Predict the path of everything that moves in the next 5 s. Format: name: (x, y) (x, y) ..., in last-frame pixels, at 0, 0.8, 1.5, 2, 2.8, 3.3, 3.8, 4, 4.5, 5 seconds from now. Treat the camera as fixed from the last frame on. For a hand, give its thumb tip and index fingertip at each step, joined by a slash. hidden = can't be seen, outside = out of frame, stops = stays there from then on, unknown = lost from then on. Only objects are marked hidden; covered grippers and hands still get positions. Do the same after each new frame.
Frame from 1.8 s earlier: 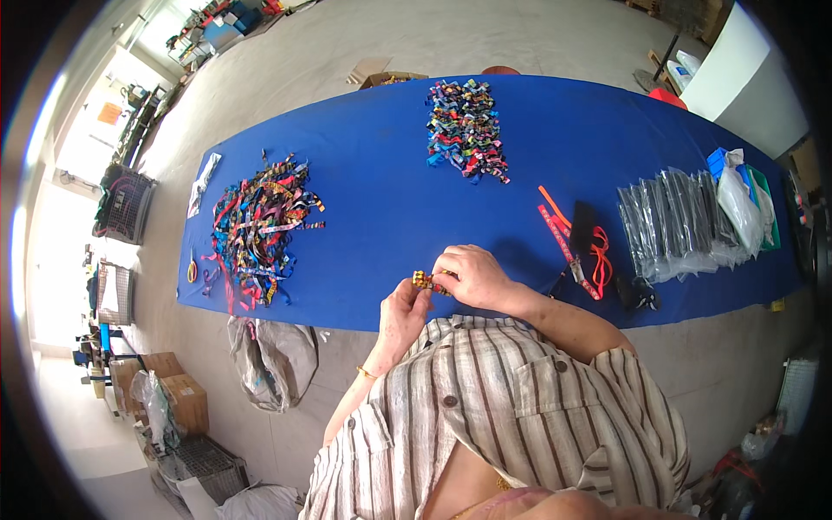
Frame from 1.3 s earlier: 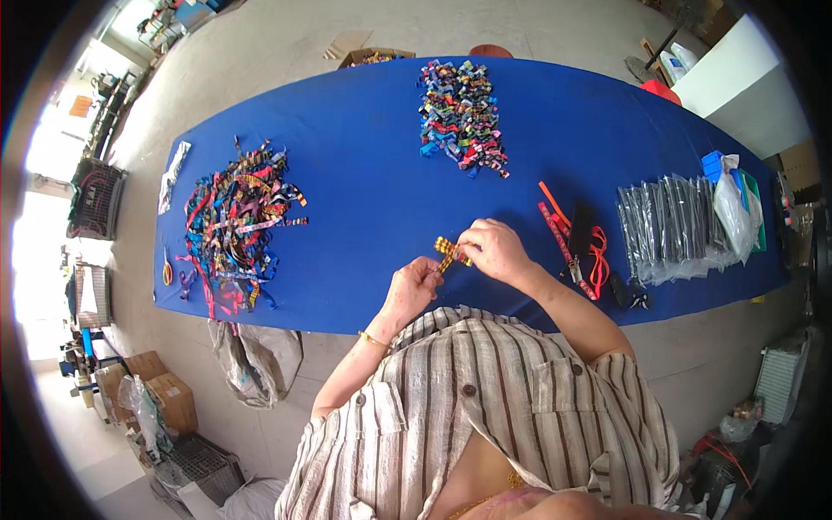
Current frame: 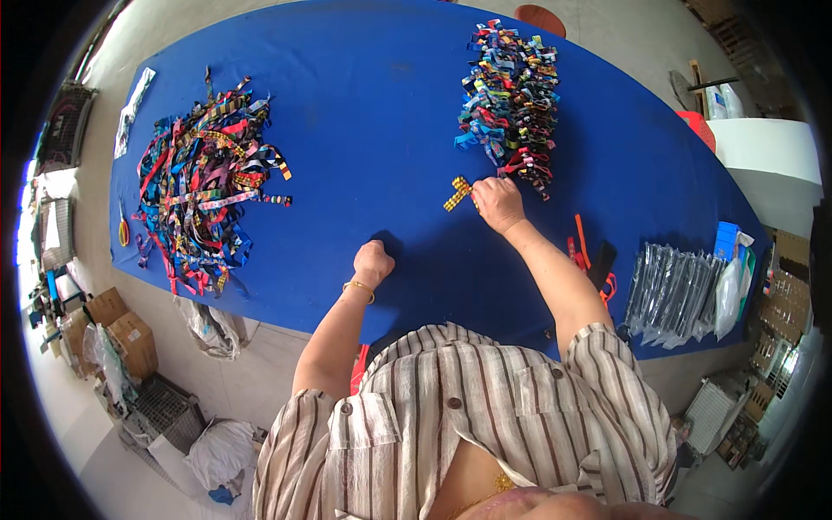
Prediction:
yellow checkered ribbon bow: (462, 191) (478, 144) stops
left hand: (383, 259)/(382, 255) (381, 259)/(381, 255) (382, 259)/(379, 254) (386, 255)/(379, 252) (374, 313)/(361, 314) (375, 313)/(358, 304) (376, 315)/(359, 303) (375, 317)/(359, 305) (375, 316)/(364, 309) (375, 307)/(363, 300)
right hand: (475, 192)/(479, 191) (490, 143)/(495, 141) (490, 145)/(499, 136) (505, 274)/(510, 261) (513, 334)/(522, 319) (513, 331)/(520, 317) (513, 334)/(520, 320) (516, 331)/(517, 319) (554, 286)/(557, 287) (576, 257)/(597, 264)

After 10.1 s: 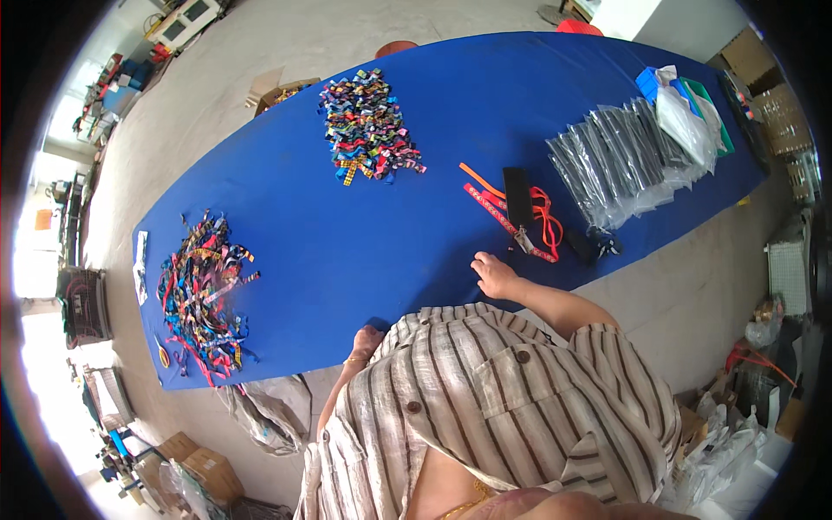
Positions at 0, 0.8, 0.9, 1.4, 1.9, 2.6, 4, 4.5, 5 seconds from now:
left hand: (383, 333)/(376, 333) (391, 327)/(388, 328) (393, 325)/(390, 327) (392, 325)/(390, 328) (394, 332)/(390, 328) (333, 341)/(336, 339) (257, 335)/(262, 339) (272, 325)/(279, 329) (286, 322)/(294, 326)
right hand: (479, 285)/(474, 267) (490, 290)/(481, 254) stops

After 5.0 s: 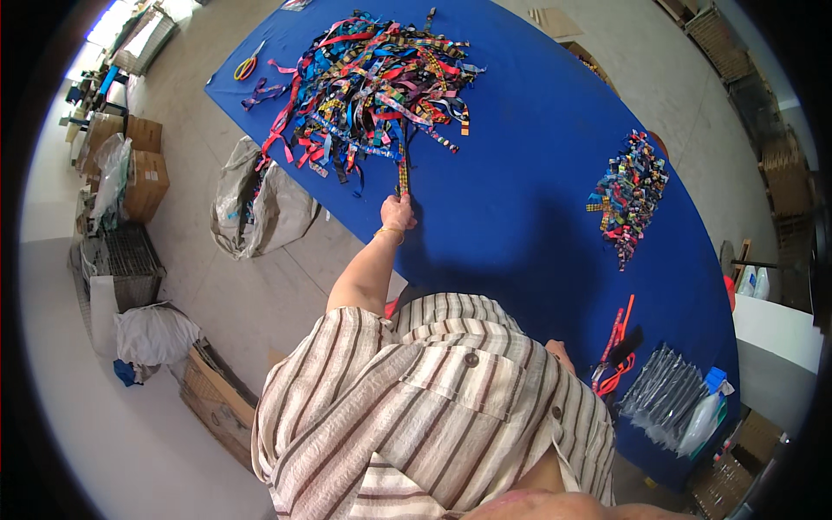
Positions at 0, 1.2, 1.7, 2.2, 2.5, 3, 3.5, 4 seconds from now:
long yellow patterned ribbon: (403, 172) (409, 184) (410, 187) (431, 194) (429, 193) (436, 192) (419, 193) (402, 192)
left hand: (407, 194)/(404, 202) (418, 220)/(420, 234) (419, 222)/(421, 236) (463, 256)/(452, 268) (458, 242)/(448, 246) (438, 184)/(431, 172) (410, 191)/(413, 175) (387, 185)/(387, 181)

